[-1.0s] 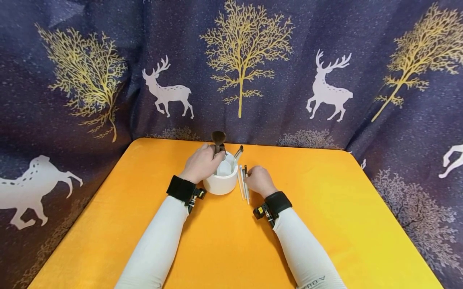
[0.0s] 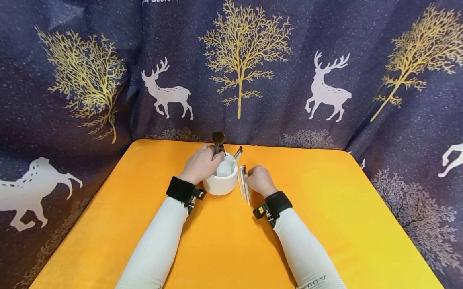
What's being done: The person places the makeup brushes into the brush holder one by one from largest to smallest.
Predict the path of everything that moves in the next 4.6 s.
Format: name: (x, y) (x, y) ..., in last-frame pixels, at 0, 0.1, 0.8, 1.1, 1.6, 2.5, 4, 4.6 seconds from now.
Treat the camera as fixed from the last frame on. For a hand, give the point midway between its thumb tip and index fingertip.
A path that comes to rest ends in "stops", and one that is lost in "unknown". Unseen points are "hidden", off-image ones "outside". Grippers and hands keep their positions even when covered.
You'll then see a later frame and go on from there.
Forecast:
thin makeup brush with dark tip: (247, 179) (248, 178) (253, 173) (253, 170) (255, 166) (253, 159) (244, 154) (241, 155)
right hand: (247, 182) (246, 181) (250, 167) (252, 165) (255, 159) (253, 152) (244, 150) (242, 152)

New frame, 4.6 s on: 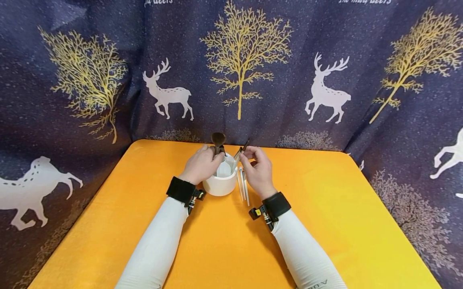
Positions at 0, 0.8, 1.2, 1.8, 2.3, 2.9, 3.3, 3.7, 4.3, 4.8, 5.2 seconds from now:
right hand: (242, 152) (239, 152) (245, 150) (251, 150) (252, 151) (251, 153) (250, 156) (249, 161) (246, 168) (245, 173) (243, 179)

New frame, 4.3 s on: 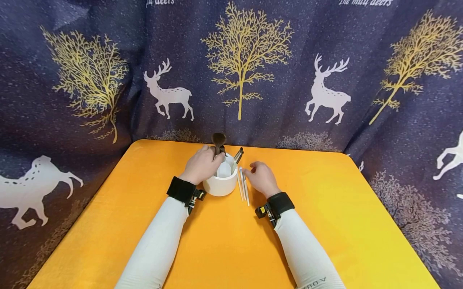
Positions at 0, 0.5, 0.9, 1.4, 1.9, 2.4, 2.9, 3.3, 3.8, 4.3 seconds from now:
right hand: (246, 168) (245, 174) (243, 179) (243, 182) (244, 185) (245, 185) (246, 185) (248, 184) (246, 182) (247, 176)

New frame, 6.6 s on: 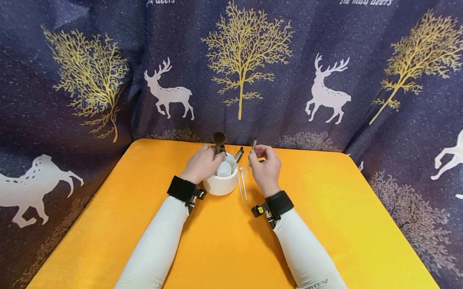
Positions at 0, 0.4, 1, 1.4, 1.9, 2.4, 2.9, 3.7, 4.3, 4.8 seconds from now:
thin white makeup brush with brown tip: (250, 160) (248, 158) (245, 157) (243, 157) (237, 160) hidden hidden hidden hidden hidden
right hand: (253, 150) (251, 149) (249, 150) (247, 150) (241, 151) (243, 149) (249, 148) (249, 156) (246, 162) (245, 167)

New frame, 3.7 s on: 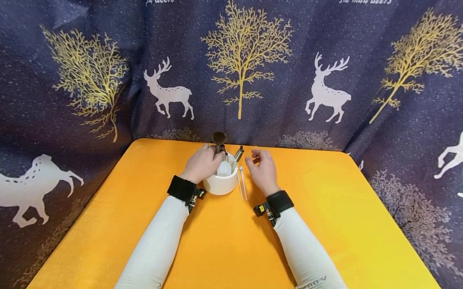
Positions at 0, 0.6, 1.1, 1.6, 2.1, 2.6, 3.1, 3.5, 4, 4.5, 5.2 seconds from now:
thin white makeup brush with white tip: (244, 183) (244, 183) (244, 183) (244, 183) (244, 183) (247, 185) (250, 186) (251, 186) (251, 183) (254, 173) (254, 162)
right hand: (249, 155) (246, 162) (245, 166) (244, 170) (243, 174) (245, 179) (247, 183) (248, 183) (247, 179) (251, 166) (254, 155)

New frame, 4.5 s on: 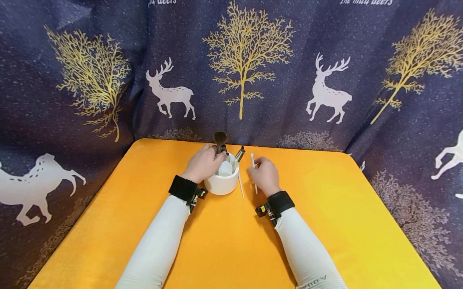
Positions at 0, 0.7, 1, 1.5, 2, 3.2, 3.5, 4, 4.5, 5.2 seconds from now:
thin white makeup brush with white tip: (255, 173) (255, 162) (254, 159) (252, 156) (249, 154) (243, 154) (242, 154) (235, 158) stops
right hand: (252, 166) (255, 155) (254, 152) (253, 150) (250, 150) (245, 149) (244, 150) (240, 150) (245, 149) (250, 149)

